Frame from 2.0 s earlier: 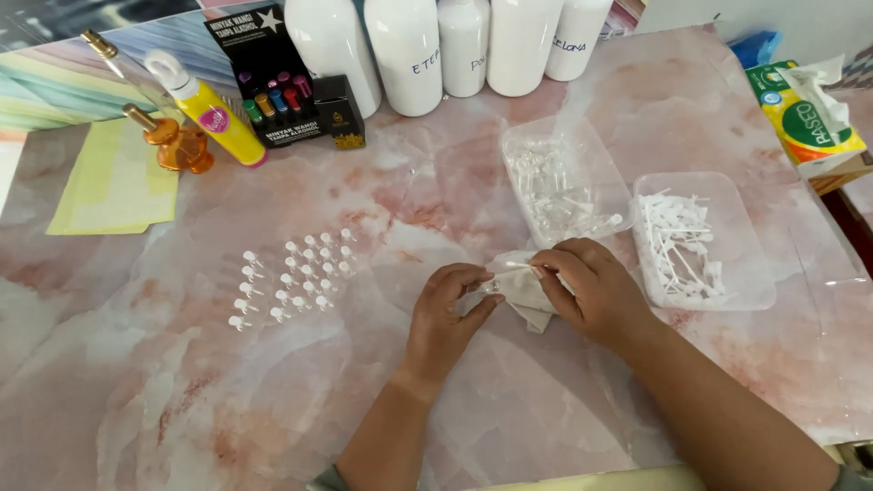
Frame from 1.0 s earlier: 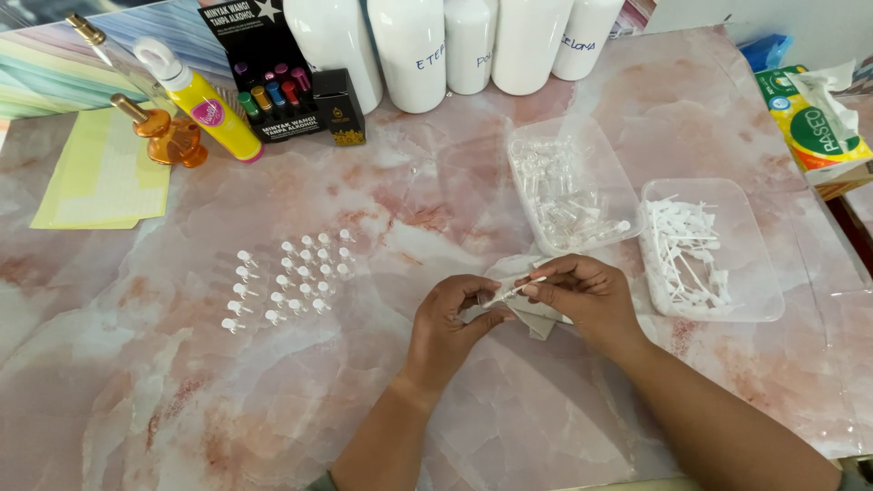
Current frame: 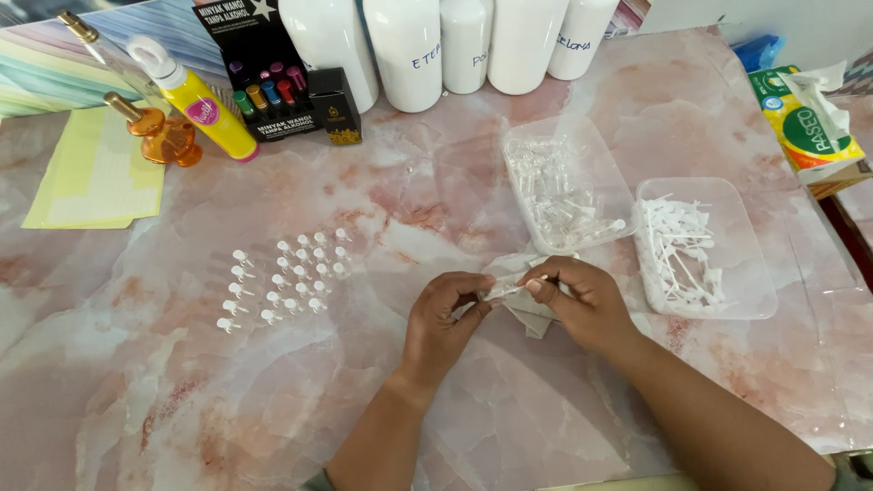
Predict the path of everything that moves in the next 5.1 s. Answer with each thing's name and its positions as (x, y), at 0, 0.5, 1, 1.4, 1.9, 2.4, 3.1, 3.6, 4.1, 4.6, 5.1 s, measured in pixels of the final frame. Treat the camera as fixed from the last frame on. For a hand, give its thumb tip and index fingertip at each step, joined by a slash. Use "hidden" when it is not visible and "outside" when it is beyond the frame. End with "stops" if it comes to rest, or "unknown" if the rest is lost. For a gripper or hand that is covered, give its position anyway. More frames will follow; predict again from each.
right hand: (531, 279)/(522, 285) (529, 286)/(525, 279) (536, 282)/(528, 278) (527, 282)/(519, 283) (532, 281)/(526, 275) (527, 282)/(517, 283) (534, 270)/(527, 279) (541, 258)/(528, 273) (549, 255)/(537, 269) (534, 291)/(526, 291) (549, 269)/(538, 278)

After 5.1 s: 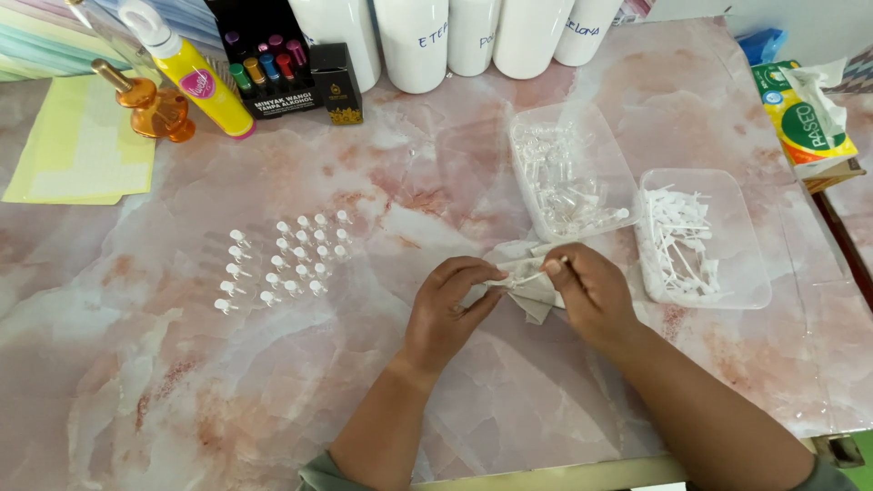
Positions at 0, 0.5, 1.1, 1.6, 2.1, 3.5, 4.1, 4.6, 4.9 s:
thin white applicator stick: (533, 276) (523, 267) (539, 270) (513, 285) (531, 267) (525, 279) (524, 283) (527, 286) (523, 275)
left hand: (500, 284)/(502, 270) (498, 287)/(489, 266) (503, 287)/(504, 273) (506, 291)/(498, 272) (504, 290)/(498, 269) (514, 299)/(502, 272) (512, 295)/(507, 278) stops
right hand: (555, 255)/(543, 264) (546, 262)/(531, 265) (549, 259)/(530, 256) (523, 303)/(513, 297) (551, 251)/(532, 249) (542, 271)/(536, 269) (544, 274)/(539, 269) (540, 275)/(528, 274) (544, 267)/(539, 262)

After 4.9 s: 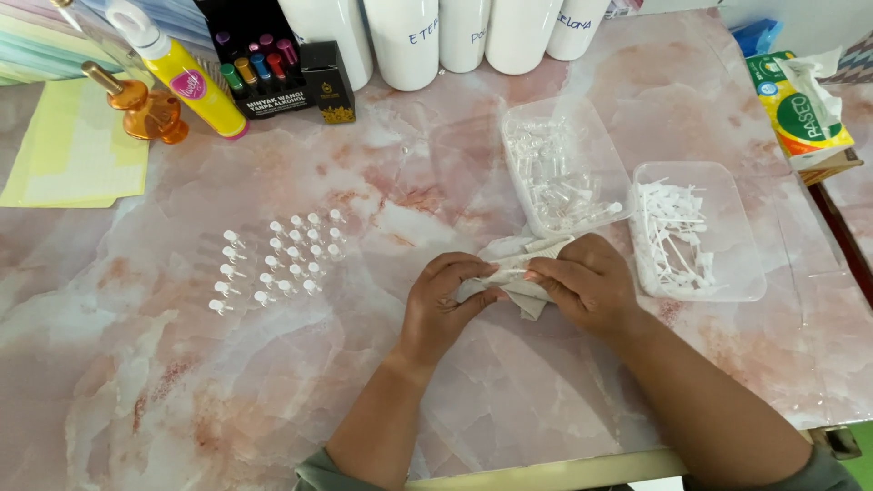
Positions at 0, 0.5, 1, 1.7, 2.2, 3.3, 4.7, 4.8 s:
thin white applicator stick: (516, 271) (517, 276) (519, 273) (517, 275) (516, 275) (536, 253) (523, 272) (520, 270)
left hand: (501, 288)/(493, 265) (489, 280)/(494, 261) (494, 280)/(497, 255) (497, 285)/(502, 261) (486, 277)/(490, 259) (489, 279)/(479, 262) stops
right hand: (537, 263)/(531, 258) (535, 264)/(529, 263) (534, 259)/(527, 263) (534, 271)/(526, 257) (529, 261)/(523, 272) (566, 238)/(551, 246) (527, 266)/(522, 267) (523, 266)/(516, 268)

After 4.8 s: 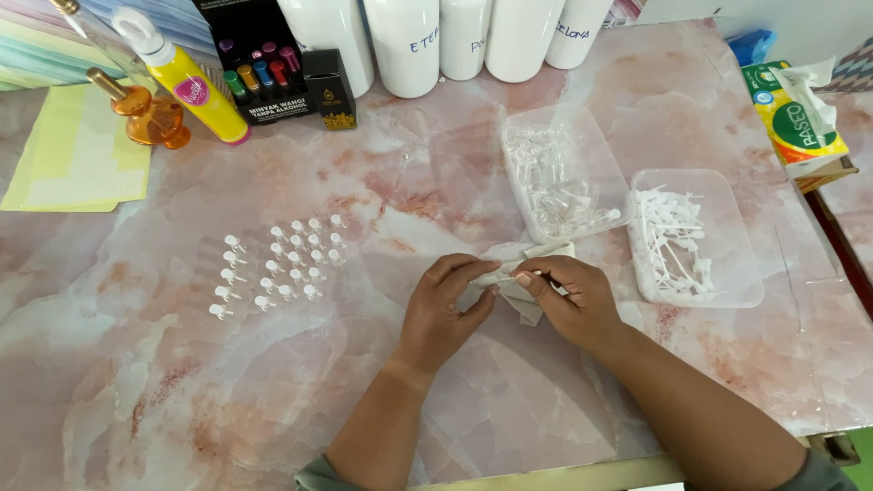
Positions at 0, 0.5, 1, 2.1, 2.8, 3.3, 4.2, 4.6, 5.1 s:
left hand: (493, 286)/(497, 259) (504, 295)/(506, 263) (501, 294)/(502, 261) (484, 294)/(495, 295) (503, 298)/(499, 268) (502, 292)/(498, 260) (500, 291)/(494, 263) (498, 286)/(498, 260) (477, 277)/(483, 280)
right hand: (523, 272)/(516, 274) (520, 284)/(516, 276) (525, 268)/(522, 265) (531, 274)/(525, 267) (533, 273)/(528, 266) (526, 272)/(515, 276) (531, 251)/(520, 255) (532, 255)/(520, 263) (539, 265)/(531, 261)

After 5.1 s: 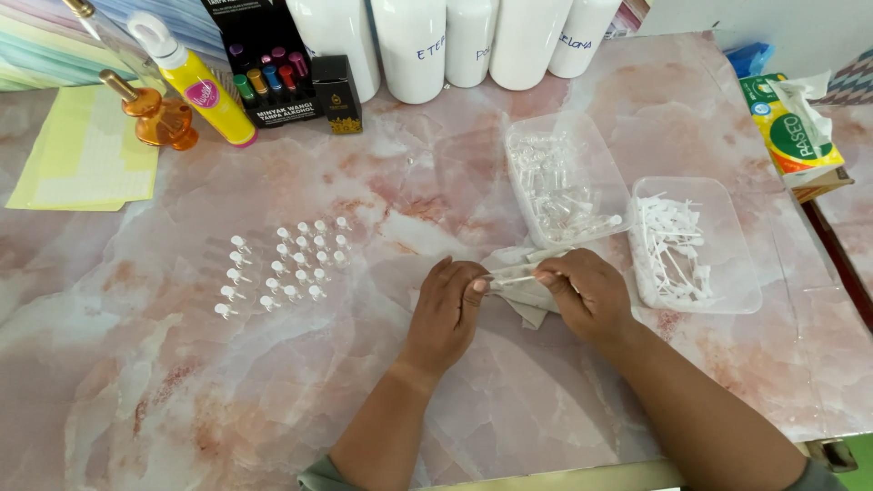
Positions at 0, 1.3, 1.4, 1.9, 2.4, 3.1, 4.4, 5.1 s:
small clear glass vial: (482, 281) (495, 285) (494, 286) (493, 288) (493, 287) (492, 284) (495, 286) (495, 292)
thin white applicator stick: (516, 280) (517, 283) (516, 282) (524, 279) (511, 283) (514, 279) (540, 264) (520, 291)
left hand: (482, 279)/(487, 283) (501, 292)/(499, 272) stops
right hand: (542, 268)/(535, 265) (528, 270)/(523, 268) (527, 276)/(524, 269) (541, 250)/(531, 272) (528, 282)/(522, 269) (522, 282)/(519, 270) (562, 255)/(559, 257) (541, 283)/(535, 278)

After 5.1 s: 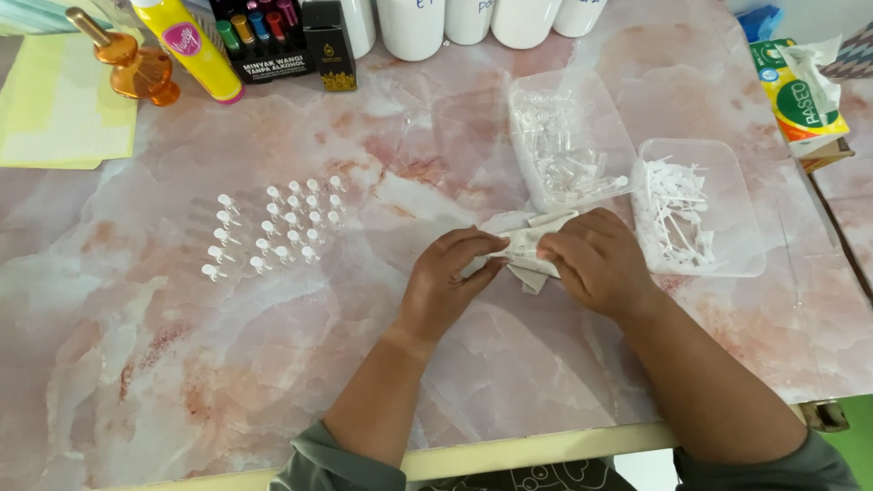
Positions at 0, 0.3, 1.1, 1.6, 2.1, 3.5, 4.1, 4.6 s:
small clear glass vial: (498, 254) (495, 250) (492, 252) (496, 253) (491, 248) (505, 259) (500, 255) (507, 272)
left hand: (503, 259)/(506, 243) (502, 256)/(501, 238) (501, 255)/(500, 240) (503, 262)/(493, 243) (500, 255)/(493, 235) (513, 272)/(504, 246) (506, 260)/(495, 246) (517, 281)/(509, 264)
right hand: (546, 245)/(539, 240) (547, 217)/(533, 233) (528, 264)/(524, 260) (535, 245)/(527, 236) (528, 243)/(527, 238) (533, 254)/(532, 245) (526, 242)/(520, 243) (528, 271)/(526, 259)

